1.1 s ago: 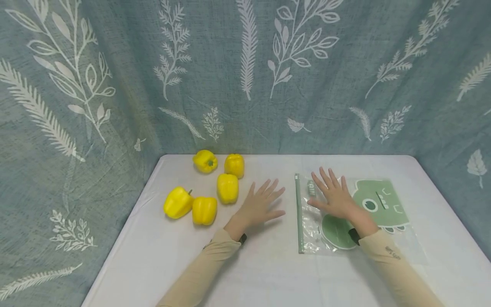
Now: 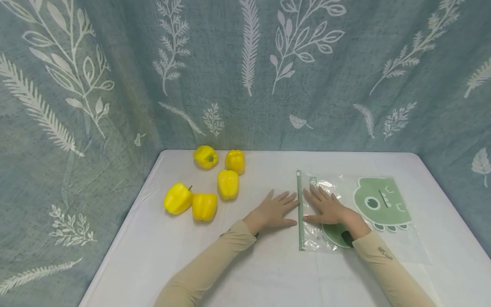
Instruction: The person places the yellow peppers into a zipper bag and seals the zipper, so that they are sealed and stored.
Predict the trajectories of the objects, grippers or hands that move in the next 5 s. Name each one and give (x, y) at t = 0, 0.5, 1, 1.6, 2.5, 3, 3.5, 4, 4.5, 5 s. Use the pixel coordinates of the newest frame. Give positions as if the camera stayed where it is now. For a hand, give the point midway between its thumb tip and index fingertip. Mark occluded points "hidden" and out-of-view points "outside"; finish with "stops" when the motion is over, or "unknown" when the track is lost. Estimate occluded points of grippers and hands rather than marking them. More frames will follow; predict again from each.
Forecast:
right hand: (293, 201) (292, 201) (291, 199) (292, 197) (298, 191) (302, 188) stops

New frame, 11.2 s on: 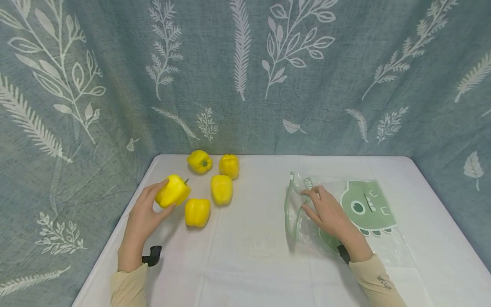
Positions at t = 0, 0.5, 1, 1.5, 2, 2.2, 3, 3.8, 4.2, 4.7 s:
yellow bell pepper: (173, 192) (189, 189) (205, 191) (227, 196) (243, 200) (252, 204) (276, 215) (288, 221) (289, 221) (292, 222)
left hand: (164, 192) (180, 190) (197, 192) (218, 195) (235, 200) (243, 203) (267, 213) (279, 217) stops

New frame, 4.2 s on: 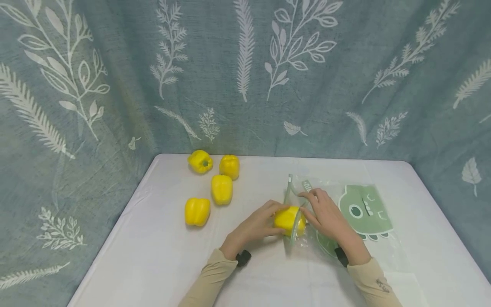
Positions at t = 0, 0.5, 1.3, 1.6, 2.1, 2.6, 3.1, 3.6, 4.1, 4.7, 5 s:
yellow bell pepper: (290, 222) (293, 222) (305, 228) (307, 230) (310, 232) (311, 235) stops
left hand: (278, 217) (279, 218) (284, 221) (287, 220) (290, 223) (293, 227) (292, 231) (282, 229) (260, 214) (229, 196) (214, 192)

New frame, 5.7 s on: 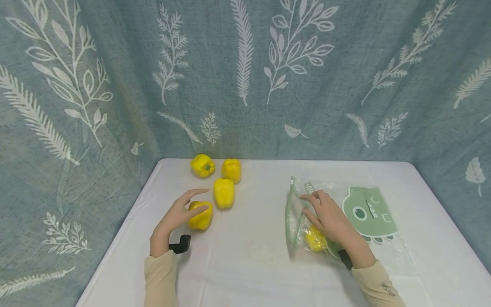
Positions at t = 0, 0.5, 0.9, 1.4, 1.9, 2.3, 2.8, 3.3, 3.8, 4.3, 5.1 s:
yellow bell pepper: (200, 216) (201, 216) (200, 215) (199, 219) (205, 216) (211, 213) (217, 211) (224, 206) (236, 205) (251, 208) (269, 212)
left hand: (201, 196) (198, 202) (196, 203) (195, 208) (201, 208) (205, 206) (210, 204) (215, 199) (227, 198) (243, 201) (262, 203)

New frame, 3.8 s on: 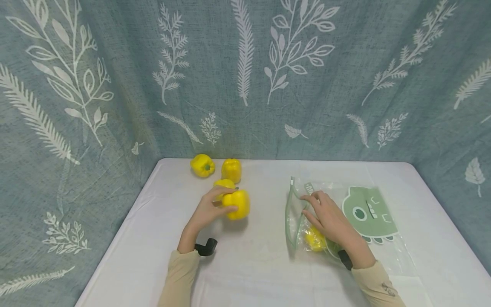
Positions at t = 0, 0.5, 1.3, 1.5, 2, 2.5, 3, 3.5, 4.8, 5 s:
yellow bell pepper: (236, 205) (251, 208) (269, 212) (274, 213) (282, 213) (287, 215) (288, 215) (292, 213) (295, 211) (297, 211)
left hand: (227, 198) (243, 201) (263, 203) (267, 204) (275, 204) (279, 206) (276, 211) (277, 208) (281, 206) (282, 207)

